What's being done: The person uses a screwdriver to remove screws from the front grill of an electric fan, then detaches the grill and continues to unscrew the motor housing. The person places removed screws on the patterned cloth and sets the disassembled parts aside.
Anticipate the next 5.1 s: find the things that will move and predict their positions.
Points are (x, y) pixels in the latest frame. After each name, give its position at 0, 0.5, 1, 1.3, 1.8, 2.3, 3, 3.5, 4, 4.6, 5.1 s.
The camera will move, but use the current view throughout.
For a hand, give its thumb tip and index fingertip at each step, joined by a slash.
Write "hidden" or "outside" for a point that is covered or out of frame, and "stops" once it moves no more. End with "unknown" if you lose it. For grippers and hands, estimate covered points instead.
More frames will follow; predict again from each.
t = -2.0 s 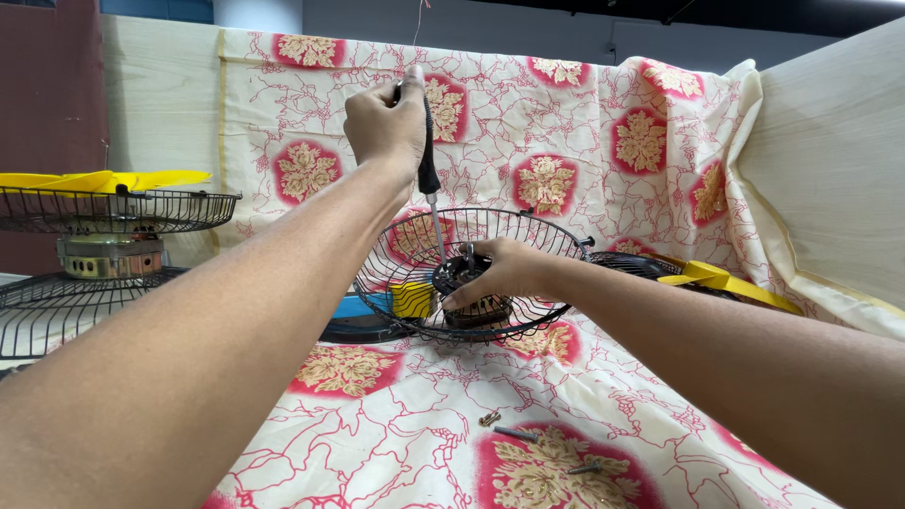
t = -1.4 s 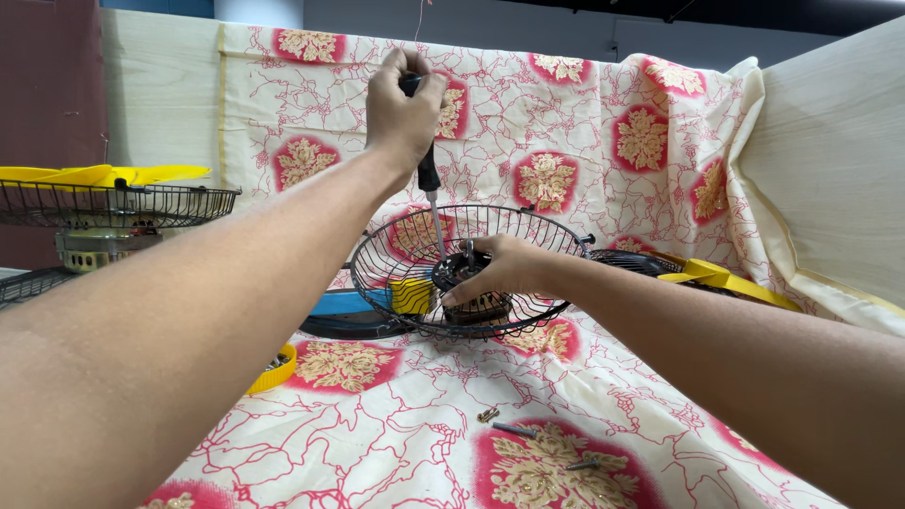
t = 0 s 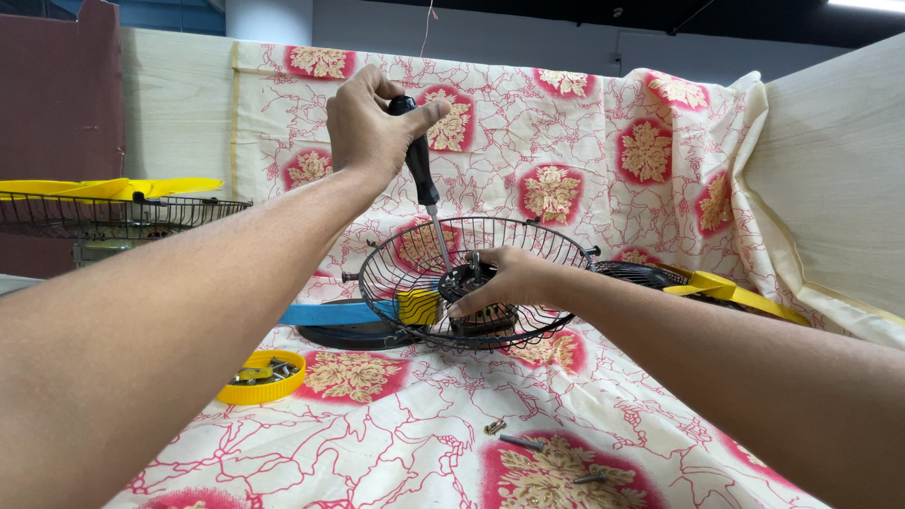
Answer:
black-handled screwdriver: (423, 181) (414, 182) (416, 182) (418, 182) (436, 183) (424, 182) (421, 181) (411, 185) (413, 186) (423, 181) (453, 173)
left hand: (447, 106)/(401, 106) (384, 112)/(405, 96) (430, 118)/(389, 107) (417, 105)/(415, 97) (426, 92)/(431, 101) (447, 115)/(398, 108) (404, 96)/(418, 94) (425, 113)/(377, 122) (414, 77)/(404, 107) (458, 124)/(418, 108) (418, 136)/(420, 120)

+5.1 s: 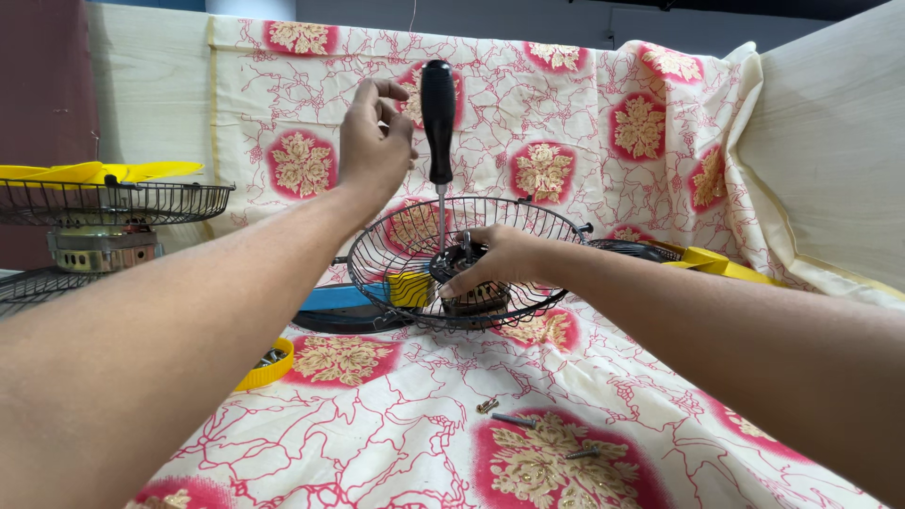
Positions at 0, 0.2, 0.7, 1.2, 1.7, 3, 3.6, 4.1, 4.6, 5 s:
black-handled screwdriver: (440, 158) (476, 348) (494, 351) (498, 329) (444, 250) (560, 191) (548, 202) (550, 211) (556, 221) (551, 223)
black wire fan grill with motor: (465, 266) (482, 278) (473, 271) (473, 271) (475, 277) (479, 272) (473, 273) stops
left hand: (402, 121)/(404, 103) (466, 170)/(481, 151) (439, 221)/(450, 208) (408, 203)/(415, 202) (310, 182)/(317, 172) (452, 270)/(453, 259) (458, 254)/(436, 262) (456, 253)/(435, 258) stops
right hand: (450, 297)/(459, 259) (441, 277)/(438, 258) (427, 285)/(428, 241) (434, 270)/(445, 234) (461, 286)/(471, 278) (564, 164)/(591, 156) (543, 187)/(577, 172) (551, 198)/(584, 187) (560, 212)/(589, 198) (553, 218)/(584, 196)

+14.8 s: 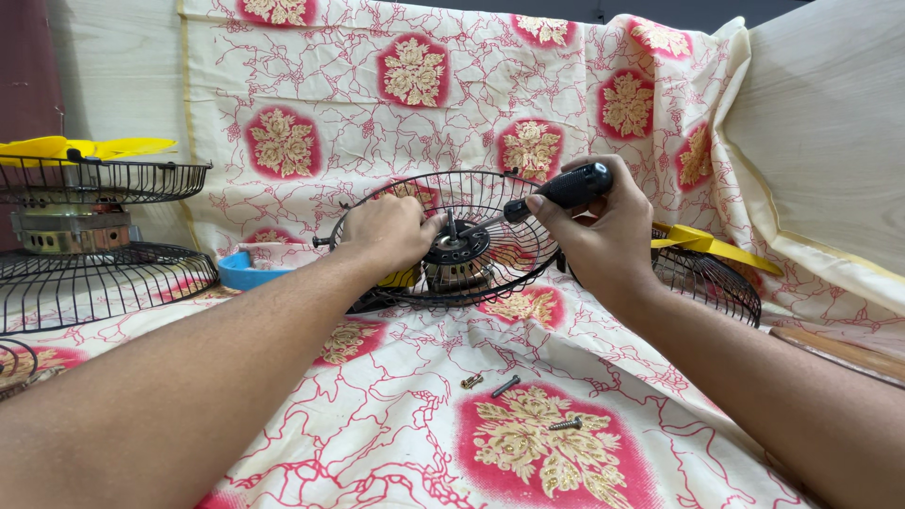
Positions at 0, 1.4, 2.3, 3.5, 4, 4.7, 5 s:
black-handled screwdriver: (527, 205) (526, 206) (526, 206) (571, 206) (589, 234) stops
long silver screw: hidden hidden hidden hidden (535, 329) (512, 345) (502, 351)
left hand: (440, 219)/(410, 232) (431, 221)/(411, 230) (428, 221)/(407, 226) (445, 200)/(431, 227) (519, 335)/(534, 320) (491, 341)/(486, 338) (490, 344)/(482, 335)
right hand: (534, 202)/(564, 178) (533, 202)/(563, 178) (534, 203)/(563, 179) (587, 189)/(609, 190) (623, 213)/(633, 213) (626, 217)/(635, 219) (626, 216)/(640, 219)

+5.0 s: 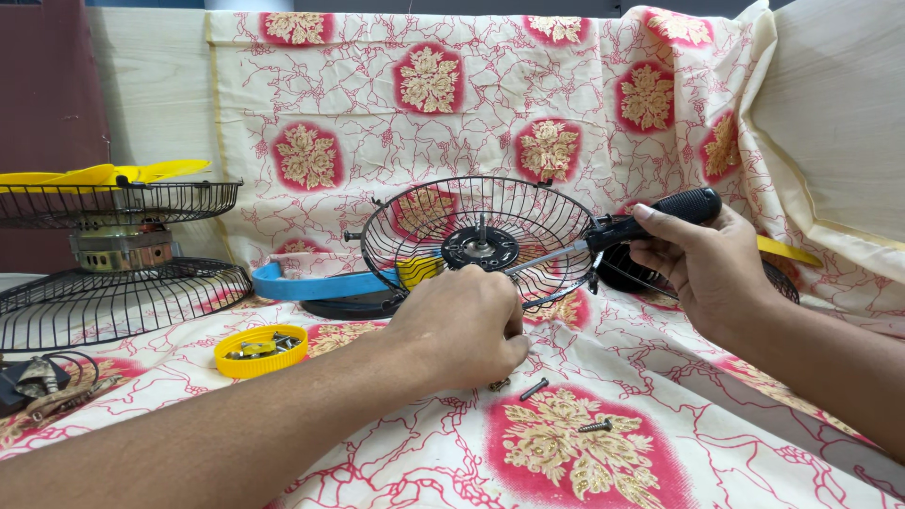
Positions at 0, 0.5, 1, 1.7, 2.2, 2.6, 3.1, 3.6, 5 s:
black-handled screwdriver: (612, 233) (614, 232) (616, 232) (622, 229) (624, 226) (630, 215) (601, 123) (571, 128) (548, 106)
black wire fan grill with motor: (479, 246) (479, 246) (479, 246) (481, 245) (485, 244) (492, 244) (515, 254) stops
long silver screw: (529, 352) (513, 363) stops
left hand: (516, 345)/(508, 336) (529, 318)/(519, 316) (496, 289)/(484, 276) (471, 251)/(436, 205) (485, 261)/(469, 222) (501, 263)/(482, 219) (521, 282)/(506, 219) stops
right hand: (650, 210)/(665, 211) (650, 211)/(664, 212) (652, 207)/(665, 211) (657, 204)/(673, 205) (659, 198)/(677, 199) (665, 192)/(682, 187) (615, 92)/(638, 77) (571, 98)/(607, 77) (547, 56)/(574, 26)

